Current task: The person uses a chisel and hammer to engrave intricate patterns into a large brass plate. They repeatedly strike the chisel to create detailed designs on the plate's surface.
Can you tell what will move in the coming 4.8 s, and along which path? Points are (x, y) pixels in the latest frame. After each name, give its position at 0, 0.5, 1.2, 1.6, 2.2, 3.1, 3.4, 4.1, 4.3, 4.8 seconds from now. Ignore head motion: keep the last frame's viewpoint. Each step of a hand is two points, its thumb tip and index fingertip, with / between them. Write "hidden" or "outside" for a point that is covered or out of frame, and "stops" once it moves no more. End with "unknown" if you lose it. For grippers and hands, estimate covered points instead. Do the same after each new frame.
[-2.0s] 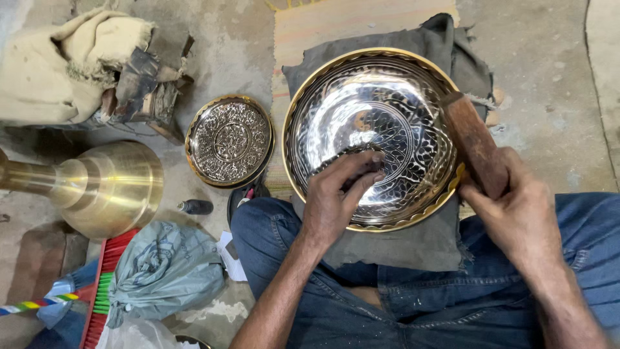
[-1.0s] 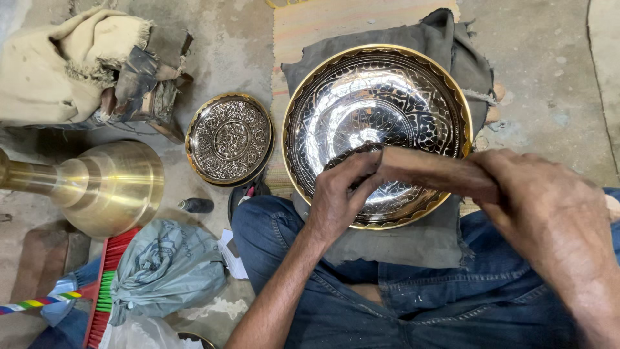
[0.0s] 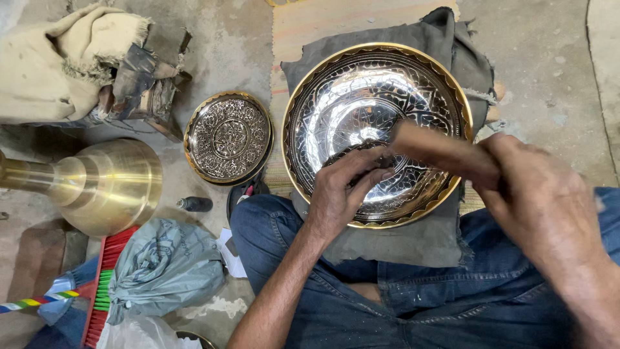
wooden block mallet: (449, 155) (445, 158) (453, 165) (456, 149) (455, 181) (467, 177) (461, 176) (491, 153) (478, 166) (477, 170)
small metal chisel: (387, 161) (385, 161) (388, 162) (375, 166) (359, 170) (407, 178) stops
left hand: (385, 175)/(386, 154) (385, 175)/(384, 149) (383, 176)/(387, 152) (375, 175)/(380, 154) (362, 182)/(357, 162) (408, 194)/(410, 169) stops
right hand: (481, 184)/(496, 162) (482, 188)/(493, 165) (480, 200)/(492, 176) (470, 179)/(482, 146) (446, 213)/(460, 186) (500, 212)/(498, 171) (501, 210)/(503, 169) (499, 196)/(527, 179) (499, 199)/(514, 167) (499, 196)/(509, 167)

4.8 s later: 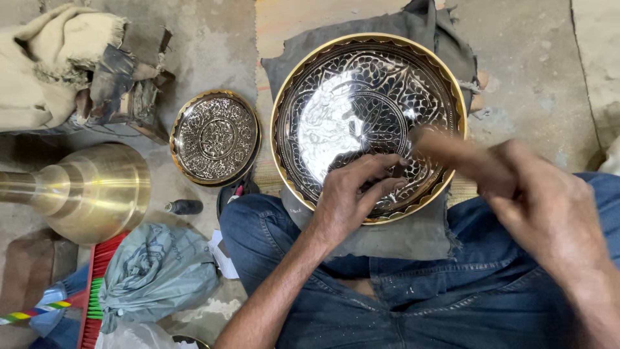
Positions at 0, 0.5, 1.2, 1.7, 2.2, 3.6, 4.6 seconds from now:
wooden block mallet: (466, 160) (446, 174) (488, 150) (451, 172) (452, 161) (446, 183) (495, 175)
small metal chisel: (397, 171) (393, 174) (398, 173) (391, 173) (390, 174) (388, 179) (393, 179)
right hand: (488, 186)/(497, 156) (473, 204)/(481, 179) (498, 184)/(519, 164) (481, 204)/(494, 180) (488, 193)/(493, 158) (474, 215)/(483, 186) (472, 212)/(505, 200)

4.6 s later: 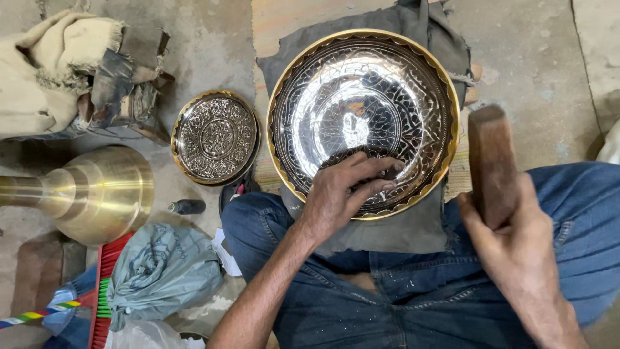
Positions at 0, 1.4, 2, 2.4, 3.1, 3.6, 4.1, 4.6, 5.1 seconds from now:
wooden block mallet: (493, 167) (434, 180) (447, 126) (439, 157) (472, 120) (464, 126) (444, 155) (445, 158) (444, 160)
small metal chisel: (391, 174) (385, 178) (381, 160) (383, 163) stops
left hand: (388, 189)/(394, 165) (385, 190)/(389, 172) (388, 173)/(382, 149) (388, 173)/(384, 154) stops
right hand: (471, 204)/(504, 192) (457, 208)/(467, 179) (444, 163)/(464, 139) (463, 187)/(471, 152) (475, 156)/(499, 145) (476, 170)/(489, 137) (491, 184)/(494, 162) (487, 188)/(488, 156) (485, 188)/(486, 158)

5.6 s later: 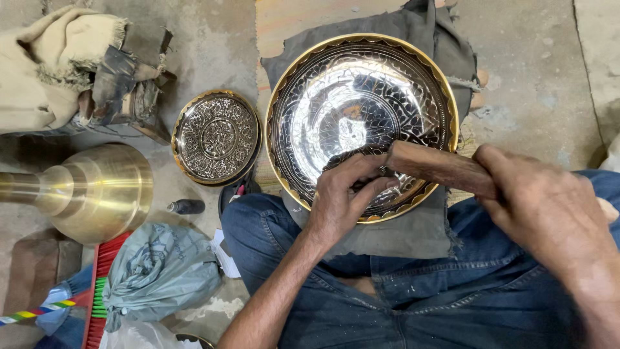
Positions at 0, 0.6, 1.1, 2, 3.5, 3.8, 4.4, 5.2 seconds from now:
large engraved brass plate: (362, 129) (362, 129) (362, 129) (362, 129) (362, 129) (362, 129) (359, 129) (385, 178)
wooden block mallet: (445, 169) (446, 174) (481, 133) (443, 175) (441, 170) (449, 166) (458, 141) (557, 230)
small metal chisel: (387, 172) (380, 173) (379, 173) (379, 173) (379, 175) (382, 176) (324, 157) (253, 210)
left hand: (389, 183)/(388, 161) (381, 187)/(377, 161) (381, 188)/(378, 163) (381, 185)/(380, 161) (381, 187)/(380, 165) (381, 189)/(380, 165) (323, 171)/(315, 151) (264, 194)/(259, 179)
right hand: (483, 195)/(488, 169) (477, 206)/(479, 171) (469, 175)/(490, 153) (476, 199)/(478, 169) (472, 205)/(479, 173) (470, 204)/(481, 175) (442, 177)/(458, 163) (484, 187)/(506, 161)

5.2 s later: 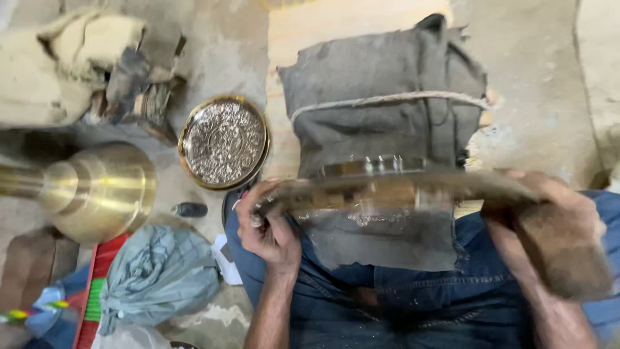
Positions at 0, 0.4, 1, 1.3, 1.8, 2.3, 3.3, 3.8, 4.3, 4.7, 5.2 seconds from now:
large engraved brass plate: (392, 189) (377, 141) (378, 140) stops
wooden block mallet: (560, 247) (488, 122) (484, 145) (488, 164) (469, 184) (463, 187) (470, 170) (482, 152) (466, 169) (482, 161) (485, 163)
small metal chisel: (260, 215) (285, 138) (356, 169) (385, 177) (396, 183) stops
left hand: (272, 199)/(267, 185) (294, 133)/(291, 132) (349, 184)/(351, 173) (386, 190)/(384, 174) (401, 196)/(398, 172) (401, 199)/(398, 171) stops
right hand: (488, 202)/(511, 178) (457, 162)/(477, 126) (467, 181)/(491, 145) (476, 202)/(501, 171) (493, 225)/(496, 176) (489, 220)/(482, 172) (495, 203)/(502, 181) (481, 198)/(501, 184) (484, 213)/(494, 180) (486, 202)/(511, 188) (482, 194)/(507, 184)

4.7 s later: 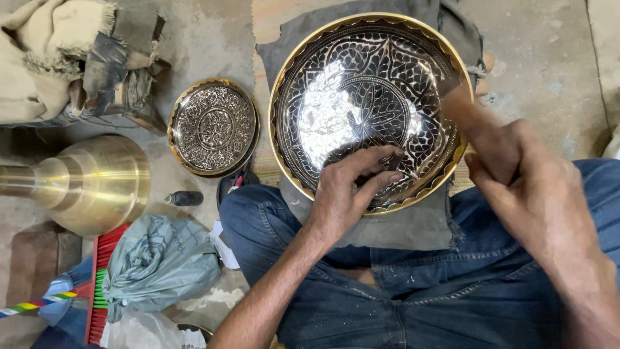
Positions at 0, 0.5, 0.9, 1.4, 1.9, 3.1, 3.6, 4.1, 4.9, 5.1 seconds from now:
wooden block mallet: (481, 134) (484, 137) (447, 167) (452, 159) (473, 142) (419, 133) (421, 148) (428, 132) (434, 155) (438, 157)
small metal chisel: (394, 162) (395, 162) (392, 166) (394, 165) (395, 165) (371, 162) stops
left hand: (395, 179)/(393, 150) (393, 180)/(394, 153) (395, 180)/(393, 152) (394, 180)/(393, 152) (393, 178)/(393, 151) (380, 176)/(368, 161) (380, 178)/(368, 163) (379, 178)/(367, 161) (380, 177)/(370, 155) (380, 176)/(371, 156)
right hand: (485, 176)/(511, 161) (481, 169)/(506, 157) (481, 204)/(487, 175) (482, 196)/(496, 165) (477, 190)/(503, 170) (464, 160)/(475, 134) (464, 159)/(479, 144) (461, 168)/(469, 137) (474, 176)/(473, 148) (486, 187)/(488, 158)

